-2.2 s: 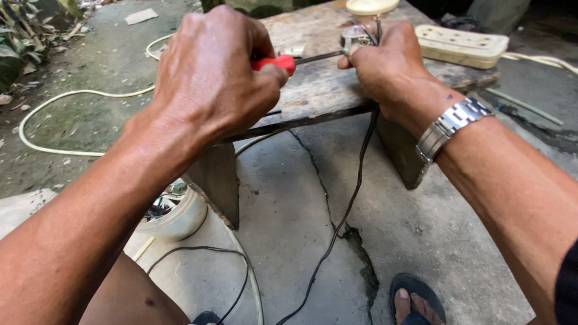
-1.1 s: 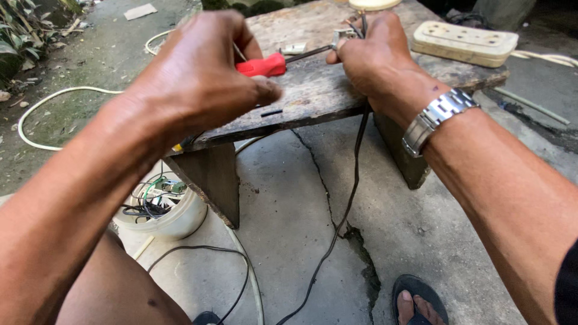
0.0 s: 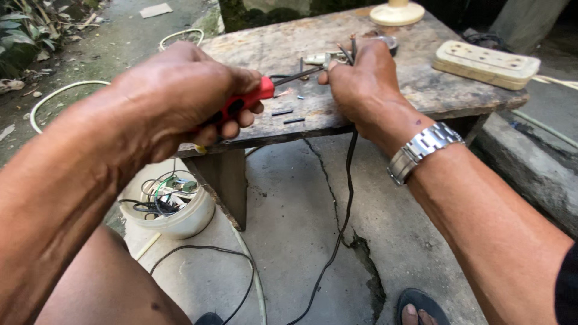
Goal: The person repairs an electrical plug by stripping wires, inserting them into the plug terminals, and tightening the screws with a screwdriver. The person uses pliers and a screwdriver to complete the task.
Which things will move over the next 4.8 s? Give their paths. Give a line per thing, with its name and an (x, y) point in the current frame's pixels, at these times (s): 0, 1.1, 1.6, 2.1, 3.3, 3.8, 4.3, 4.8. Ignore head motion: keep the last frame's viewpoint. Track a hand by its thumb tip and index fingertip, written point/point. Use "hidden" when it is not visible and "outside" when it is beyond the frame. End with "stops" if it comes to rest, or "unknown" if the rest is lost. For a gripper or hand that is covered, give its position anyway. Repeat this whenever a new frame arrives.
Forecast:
red-handled screwdriver: (262, 88) (220, 81) (290, 78) (337, 68) (297, 82) (236, 86) (231, 94) (272, 95)
white two-pin plug body: (333, 60) (297, 62) (365, 56) (405, 47) (373, 48) (310, 57) (309, 59) (342, 57)
black electrical cord: (350, 200) (336, 209) (364, 198) (386, 200) (371, 196) (341, 203) (341, 204) (358, 199)
left hand: (266, 69)/(268, 108) (211, 79)/(199, 81) (293, 91)/(274, 89) (342, 87)/(308, 99) (297, 55)/(304, 90) (235, 65)/(242, 104) (230, 73)/(239, 116) (266, 75)/(279, 101)
right hand: (330, 68)/(326, 72) (293, 72)/(293, 79) (360, 65)/(352, 71) (400, 51)/(397, 50) (367, 60)/(365, 63) (308, 68)/(313, 78) (307, 69)/(308, 80) (340, 64)/(339, 70)

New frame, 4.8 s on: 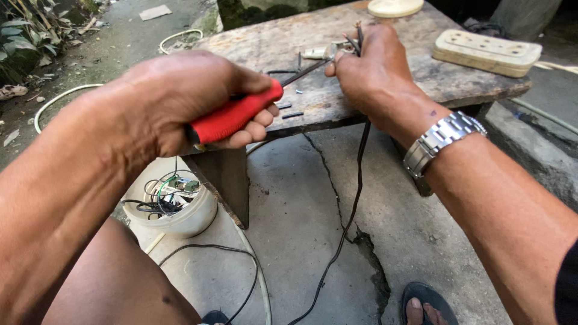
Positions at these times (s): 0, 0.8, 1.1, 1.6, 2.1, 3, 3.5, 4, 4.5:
red-handled screwdriver: (267, 92) (294, 90) (300, 58) (377, 42) (350, 44) (282, 62) (309, 49) (307, 54) (299, 61)
white two-pin plug body: (337, 51) (363, 51) (377, 48) (396, 51) (382, 52) (336, 57) (341, 4) (347, 1) outside
black electrical cord: (358, 194) (368, 195) (377, 195) (391, 200) (379, 200) (360, 198) (331, 189) (332, 192) (334, 193)
left hand: (261, 72)/(274, 98) (310, 65)/(309, 97) (330, 78)/(297, 101) (369, 61)/(370, 50) (357, 50)/(350, 55) (276, 86)/(280, 81) (336, 33)/(342, 59) (347, 32)/(338, 60) (344, 53)/(333, 67)
right hand: (335, 59)/(334, 65) (356, 61)/(354, 68) (366, 62)/(369, 64) (402, 64)/(401, 70) (381, 68)/(390, 65) (333, 64)/(352, 60) outside/(342, 7) outside outside/(343, 2)

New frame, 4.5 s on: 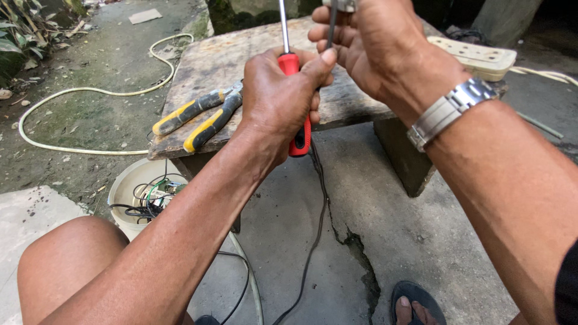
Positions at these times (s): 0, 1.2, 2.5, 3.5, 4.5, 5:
red-handled screwdriver: (289, 64) (272, 84) (272, 64) (257, 79) (260, 82) (265, 89)
white two-pin plug body: (341, 5) hidden (316, 48) (325, 47) (317, 53) (318, 50)
black electrical cord: (324, 194) (342, 197) (321, 195) (305, 197) (291, 196) (288, 198)
left hand: (332, 57)/(322, 70) (308, 89)/(297, 91) (305, 57)/(300, 67) (295, 79)/(289, 89) (289, 90)/(280, 97) (292, 98)/(282, 103)
right hand: outside/(331, 8) (348, 57)/(348, 71) (312, 17)/(307, 45) (323, 39)/(319, 40) (322, 48)/(310, 32) (324, 58)/(312, 35)

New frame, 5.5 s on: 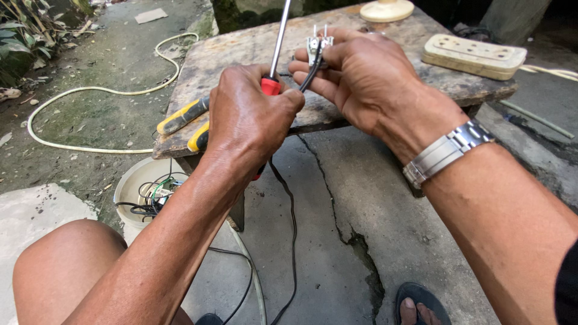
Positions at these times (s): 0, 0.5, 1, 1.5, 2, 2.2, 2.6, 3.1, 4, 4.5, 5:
red-handled screwdriver: (270, 88) (276, 88) (281, 90) (270, 95) (269, 59) (297, 59) (299, 62) (291, 16) (286, 36) (284, 49) (283, 49)
white two-pin plug body: (320, 49) (321, 48) (324, 47) (332, 41) (362, 47) (355, 57) (351, 58) (342, 58) (326, 59) (321, 62) (316, 66)
black electrical cord: (292, 197) (295, 198) (303, 195) (311, 195) (325, 192) (324, 193) (323, 193) (323, 195) (320, 198) stops
left hand: (295, 98)/(287, 94) (302, 97)/(293, 88) (309, 98)/(299, 92) (303, 91)/(305, 106) (264, 80)/(270, 77) (286, 78)/(290, 72) (285, 78)/(292, 75) (319, 35)/(316, 36) (320, 54)/(316, 54) (315, 54)/(303, 60) (311, 55)/(295, 59)
right hand: (323, 50)/(309, 39) (320, 53)/(316, 28) (326, 50)/(326, 26) (332, 42)/(333, 16) (367, 54)/(364, 36) (361, 65)/(363, 42) (357, 68)/(360, 43) (347, 62)/(340, 47) (325, 67)/(313, 60) (322, 70)/(311, 59) (317, 71)/(306, 65)

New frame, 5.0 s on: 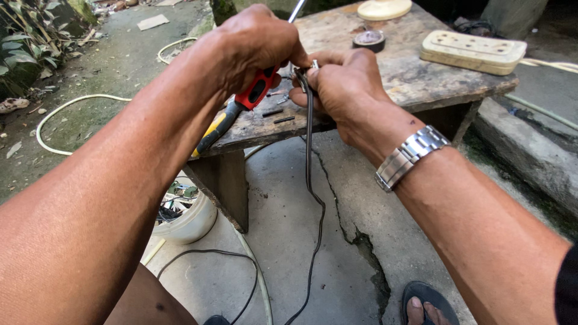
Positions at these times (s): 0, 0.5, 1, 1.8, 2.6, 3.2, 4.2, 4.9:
red-handled screwdriver: (277, 52) (272, 56) (270, 57) (236, 28) outside outside outside outside
white two-pin plug body: (311, 68) (310, 68) (308, 70) (319, 73) (318, 69) (299, 59) (248, 57) (365, 45)
black electrical cord: (322, 203) (321, 202) (322, 204) (335, 201) (331, 188) (318, 189) (287, 192) (346, 192)
left hand: (306, 57)/(290, 62) (302, 62)/(288, 70) (302, 60)/(287, 71) (241, 29)/(242, 23) outside outside outside outside
right hand: (312, 73)/(301, 67) (312, 71)/(303, 63) (307, 75)/(297, 72) (319, 77)/(314, 69) (320, 67)/(314, 57) (299, 60)/(292, 49) (246, 56)/(242, 43) (369, 48)/(366, 29)

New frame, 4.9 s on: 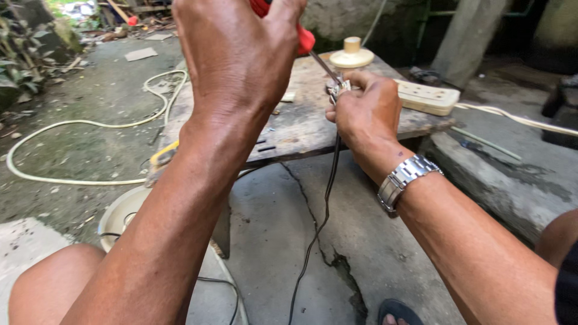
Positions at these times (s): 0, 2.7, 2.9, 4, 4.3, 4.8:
red-handled screwdriver: (300, 36) (281, 50) (254, 70) (188, 68) (197, 60) (218, 39)
white two-pin plug body: (340, 89) (326, 106) (308, 119) (273, 113) (273, 114) (293, 99)
black electrical cord: (326, 212) (334, 229) (328, 238) (309, 220) (308, 215) (312, 209)
left hand: outside/(278, 1) (232, 14)/(255, 20) (197, 9)/(221, 41) (127, 20)/outside (148, 14)/outside outside
right hand: (343, 92)/(340, 77) (329, 107)/(326, 93) (316, 125)/(311, 109) (275, 117)/(270, 101) (278, 110)/(274, 99) (298, 95)/(295, 85)

